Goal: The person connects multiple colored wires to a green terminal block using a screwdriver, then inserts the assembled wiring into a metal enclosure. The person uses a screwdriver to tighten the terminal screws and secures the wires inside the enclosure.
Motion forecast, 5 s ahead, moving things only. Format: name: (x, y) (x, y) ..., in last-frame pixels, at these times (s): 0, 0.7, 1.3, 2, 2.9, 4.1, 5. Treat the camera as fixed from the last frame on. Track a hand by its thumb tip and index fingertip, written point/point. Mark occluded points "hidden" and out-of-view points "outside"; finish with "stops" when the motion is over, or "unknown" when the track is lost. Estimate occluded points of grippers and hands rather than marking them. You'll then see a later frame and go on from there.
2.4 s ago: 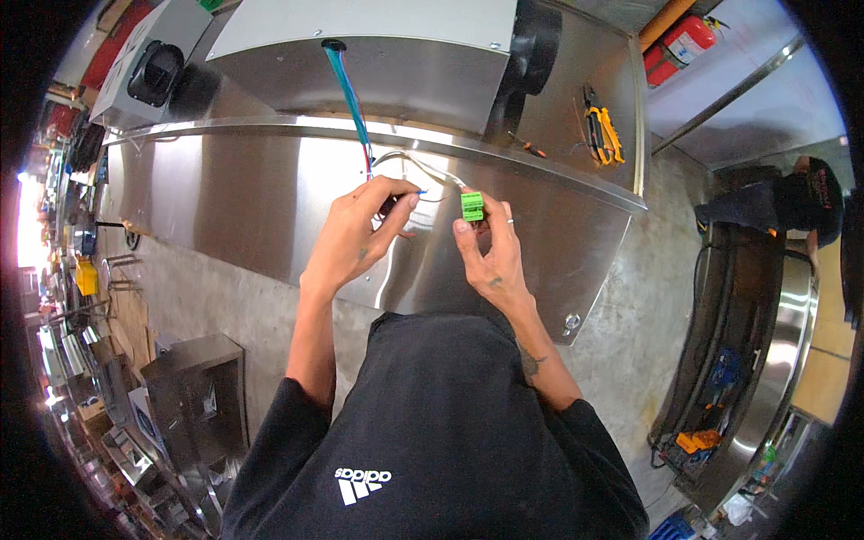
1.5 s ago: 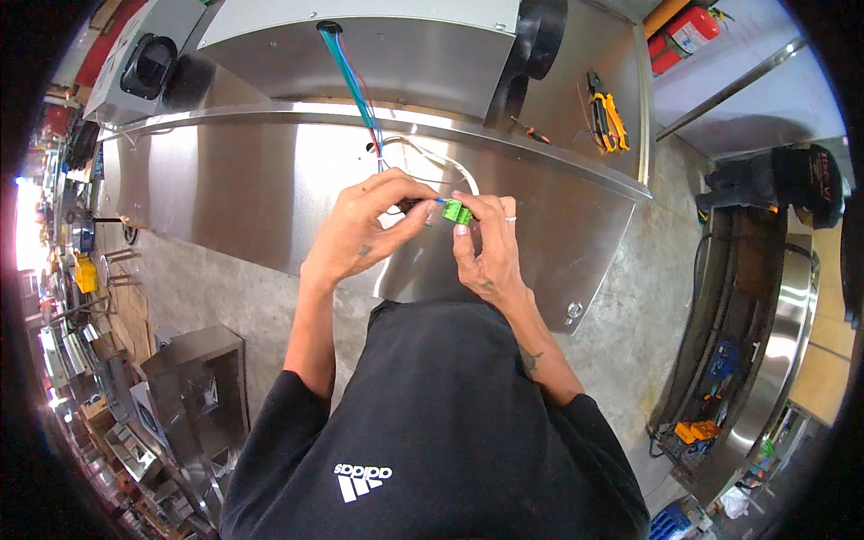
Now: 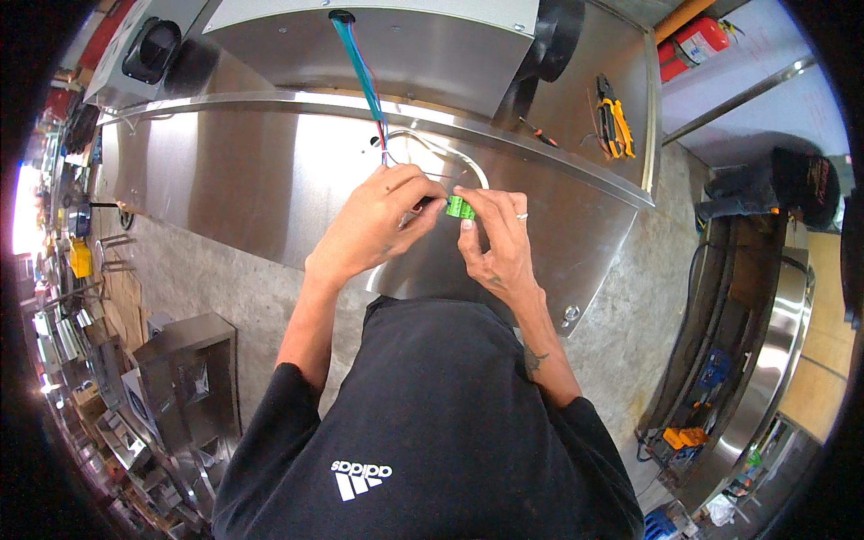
small orange and black screwdriver: (540, 134) (540, 134) (540, 134) (540, 134) (530, 137) (490, 201) (481, 210)
left hand: (435, 209)/(436, 198) (436, 203)/(438, 194) (437, 200)/(438, 190) (437, 198)/(437, 188) (450, 211)/(459, 181) (447, 209)/(458, 182) (453, 213)/(465, 190)
right hand: (468, 221)/(461, 192) (469, 214)/(459, 187) (471, 219)/(465, 180) (468, 212)/(464, 185) (539, 143)/(540, 133) (495, 210)/(494, 195) (496, 221)/(488, 202)

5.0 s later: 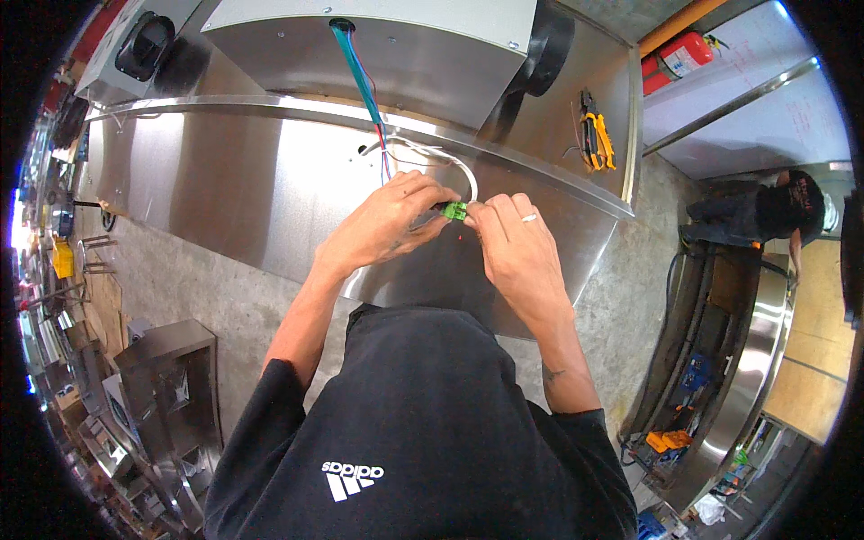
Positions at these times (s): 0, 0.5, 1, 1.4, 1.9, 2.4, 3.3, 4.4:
right hand: (482, 230)/(474, 212) (474, 224)/(481, 219) (465, 218)/(485, 221) (467, 226)/(482, 224) (470, 214)/(488, 213) (468, 219)/(480, 221) (470, 216)/(470, 241) (470, 209)/(466, 227)

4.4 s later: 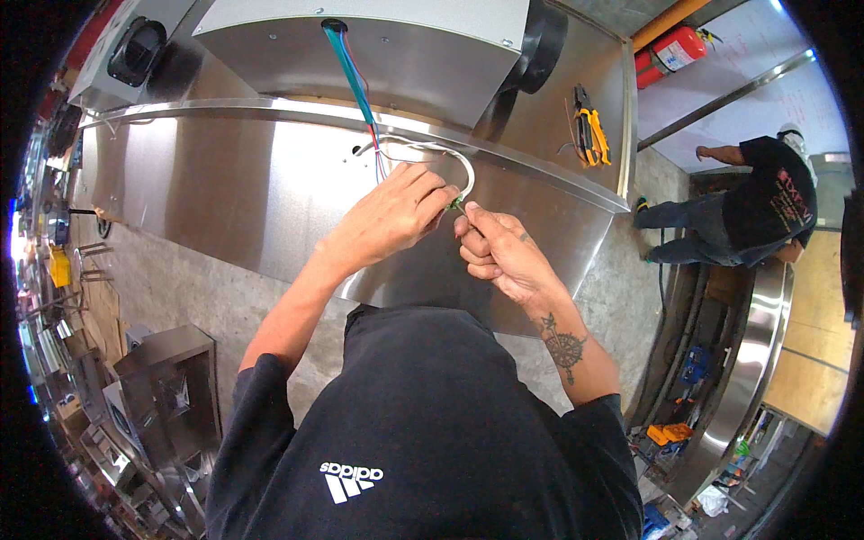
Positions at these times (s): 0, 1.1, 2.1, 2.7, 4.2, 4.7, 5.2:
green terminal block: (455, 205) (456, 212) (460, 209) (457, 211) (425, 229) (421, 231) (403, 241)
small orange and black screwdriver: (470, 220) hidden (467, 215) hidden (449, 235) (446, 239) (463, 211)
bundle of colored wires: (374, 138) (381, 137) (379, 136) (378, 138) (395, 150) stops
white cable: (443, 150) (439, 157) (445, 150) (442, 151) (427, 170) (425, 171) (418, 176)
left hand: (429, 218)/(452, 195) (438, 222)/(452, 202) (434, 217)/(449, 200) (438, 223)/(449, 206) (396, 201)/(397, 207) (405, 205)/(408, 211) (395, 235)/(397, 228)
right hand: (465, 207)/(462, 226) (481, 237)/(475, 215) (468, 215)/(465, 216) (466, 218)/(470, 224) (427, 235)/(433, 231) (423, 238)/(430, 233) (448, 217)/(446, 216)

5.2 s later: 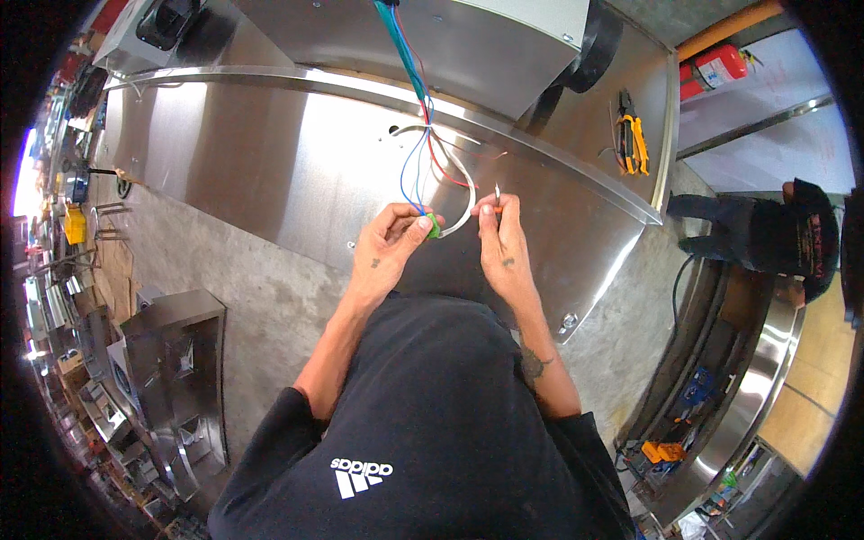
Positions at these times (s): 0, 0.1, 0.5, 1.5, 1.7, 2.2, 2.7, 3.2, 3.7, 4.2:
small orange and black screwdriver: (497, 202) (489, 197) (483, 193) (468, 185) (468, 184) (483, 198) (479, 203) stops
bundle of colored wires: (429, 135) (428, 134) (429, 130) (442, 135) stops
left hand: (425, 220)/(428, 213) (425, 220)/(427, 213) (421, 217)/(425, 207) (452, 217)/(446, 209) (447, 216)/(441, 210) (442, 219)/(436, 198) (446, 228)/(441, 183) (449, 225)/(445, 184) stops
right hand: (482, 207)/(479, 206) (479, 198)/(479, 196) (469, 173)/(482, 158) (467, 191)/(453, 199) (463, 192)/(451, 202) (463, 196)/(461, 195) (459, 203)/(456, 204) (456, 203)/(456, 202) stops

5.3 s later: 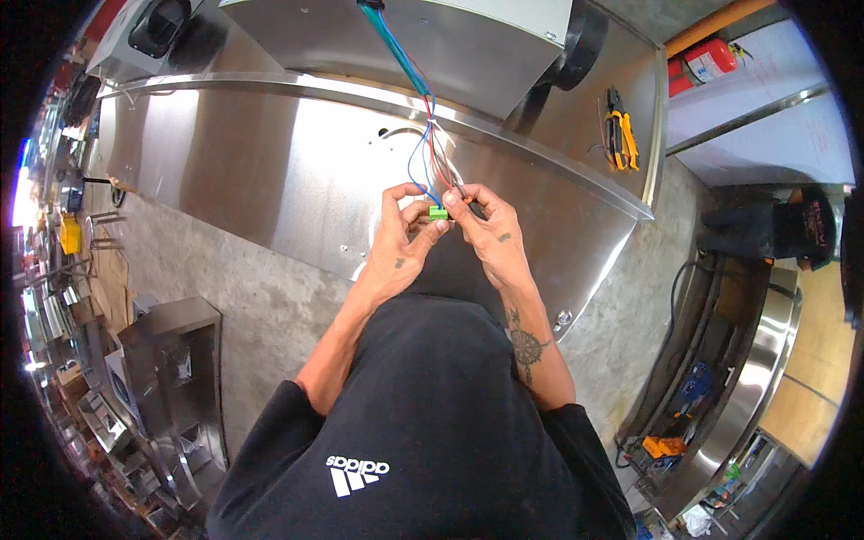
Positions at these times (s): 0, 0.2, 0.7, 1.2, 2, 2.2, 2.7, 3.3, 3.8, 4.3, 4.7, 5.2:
left hand: (445, 225)/(425, 189) (443, 221)/(413, 187) (449, 220)/(451, 184) (455, 214)/(450, 178) (454, 217)/(456, 183) (454, 218)/(456, 183) (451, 218)/(458, 189) (450, 222)/(458, 193) (451, 218)/(462, 190) (450, 221)/(458, 194) stops
right hand: (449, 196)/(447, 199) (448, 197)/(445, 202) (458, 192)/(448, 194) (475, 217)/(475, 200) (466, 226)/(472, 212) (466, 225)/(473, 211) (468, 221)/(472, 211) (473, 220)/(481, 215) (476, 219)/(489, 218) (474, 216)/(485, 216) stops

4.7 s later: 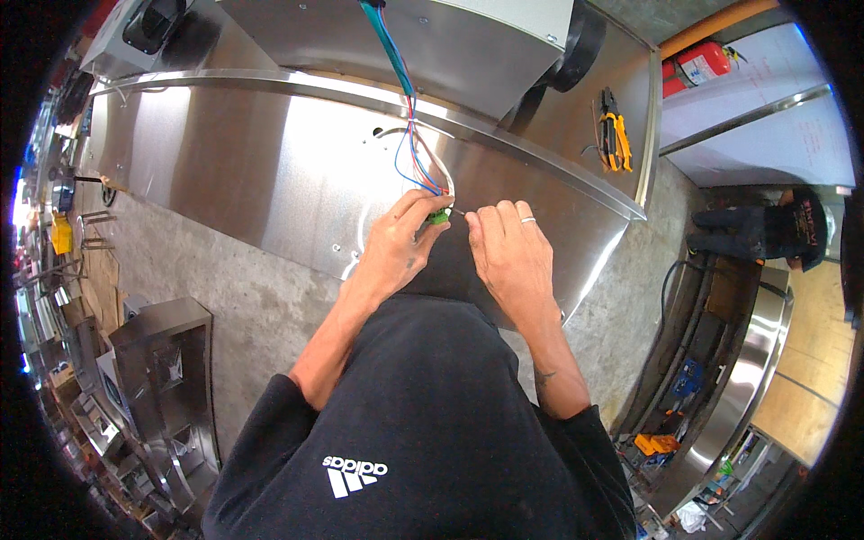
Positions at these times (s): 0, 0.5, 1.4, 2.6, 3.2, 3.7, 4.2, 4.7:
green terminal block: (439, 217) (442, 219) (440, 215) (438, 212) (431, 215) (440, 226) (453, 209) (466, 207)
small orange and black screwdriver: (462, 213) (465, 217) (461, 214) (459, 211) (505, 199) (473, 181) (481, 208) (491, 199)
left hand: (444, 226)/(450, 199) (445, 228)/(452, 201) (443, 225)/(453, 198) (441, 222)/(448, 197) (441, 227)/(446, 198) (441, 237)/(449, 208) (445, 231)/(408, 180) (422, 181)/(420, 180)
right hand: (471, 226)/(480, 221) (469, 226)/(479, 217) (464, 226)/(480, 228) (459, 219)/(474, 220) (490, 211)/(486, 212) (447, 177)/(444, 182) (454, 211)/(456, 205) (469, 209)/(469, 203)

